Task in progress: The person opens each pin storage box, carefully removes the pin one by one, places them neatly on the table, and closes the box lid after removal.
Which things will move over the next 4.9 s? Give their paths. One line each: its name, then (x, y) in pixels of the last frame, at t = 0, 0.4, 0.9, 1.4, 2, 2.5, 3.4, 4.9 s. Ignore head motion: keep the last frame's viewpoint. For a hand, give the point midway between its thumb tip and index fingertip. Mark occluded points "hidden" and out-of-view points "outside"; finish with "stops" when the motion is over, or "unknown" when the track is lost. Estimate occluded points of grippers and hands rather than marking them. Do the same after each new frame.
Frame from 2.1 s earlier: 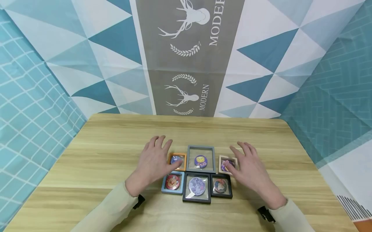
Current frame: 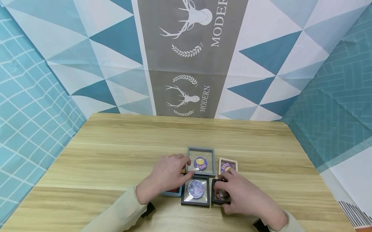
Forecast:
small black pin box: (221, 192) (219, 188) (213, 185) (210, 172) (211, 172) (212, 173) (212, 177) (214, 179)
round orange and green pin: (221, 192) (218, 188) (213, 184) (209, 170) (210, 171) (211, 172) (212, 177) (213, 181)
left hand: (189, 171) (205, 182) (207, 184) (202, 173) (203, 176) (204, 177) stops
right hand: (217, 202) (212, 199) (211, 193) (210, 174) (211, 172) (212, 171) (216, 168) (219, 168)

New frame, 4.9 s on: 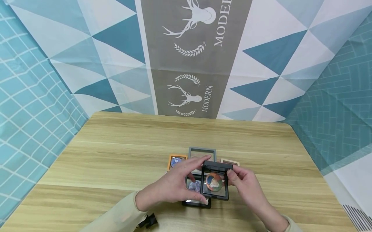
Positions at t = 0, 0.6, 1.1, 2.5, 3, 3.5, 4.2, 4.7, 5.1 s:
left hand: (206, 180) (206, 180) (204, 180) (206, 184) (208, 187) (208, 189) (207, 188) (206, 186) (205, 184)
right hand: (221, 169) (220, 170) (220, 169) (218, 178) (204, 189) stops

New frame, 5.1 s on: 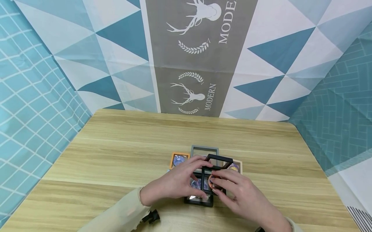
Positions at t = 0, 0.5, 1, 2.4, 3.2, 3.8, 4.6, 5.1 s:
small black pin box: (215, 175) (212, 172) (211, 170) (211, 168) (211, 168) (211, 169) (208, 163) (210, 167)
round orange and green pin: (214, 182) (210, 190) (203, 202) (202, 217) (201, 223) stops
left hand: (208, 183) (206, 179) (204, 176) (203, 174) (203, 174) (204, 175) (201, 170) (199, 174)
right hand: (208, 187) (204, 196) (197, 211) (199, 226) outside outside (221, 186) (225, 166)

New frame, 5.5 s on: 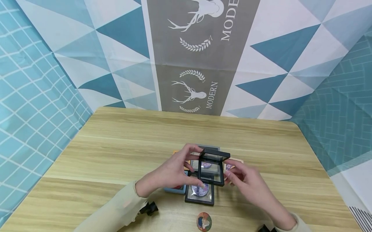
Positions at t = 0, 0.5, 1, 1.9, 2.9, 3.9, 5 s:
small black pin box: (212, 168) (215, 171) (216, 170) (216, 170) (217, 171) (217, 177) (231, 194)
left hand: (200, 169) (205, 170) (204, 170) (205, 172) (205, 174) (207, 177) (208, 184)
right hand: (221, 169) (223, 171) (223, 165) (226, 161) (223, 164) (221, 173) (231, 189)

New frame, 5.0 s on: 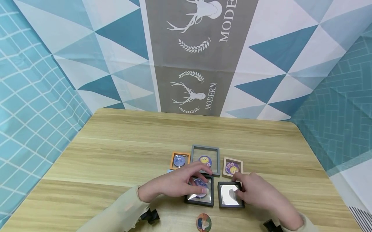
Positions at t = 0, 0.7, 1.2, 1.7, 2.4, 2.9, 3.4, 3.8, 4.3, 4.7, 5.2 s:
large black box with lavender pin: (200, 189) (200, 189) (200, 189) (200, 189) (200, 190) (200, 190) (202, 189) (204, 177) (208, 174) stops
left hand: (208, 184) (205, 185) (199, 182) (195, 191) (194, 196) (194, 195) (196, 192) (199, 180) (201, 175) (202, 173) (203, 173)
right hand: (231, 190) (227, 191) (228, 190) (226, 188) (226, 184) (226, 183) (226, 180) (227, 174) (219, 168) (215, 173) (216, 172)

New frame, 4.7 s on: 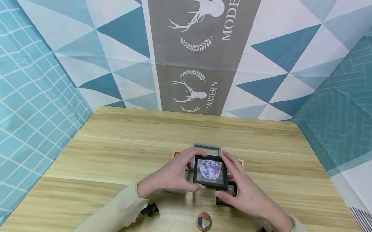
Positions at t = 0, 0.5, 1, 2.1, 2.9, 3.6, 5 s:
left hand: (203, 172) (204, 172) (205, 174) (205, 175) (205, 172) (203, 165) (194, 155)

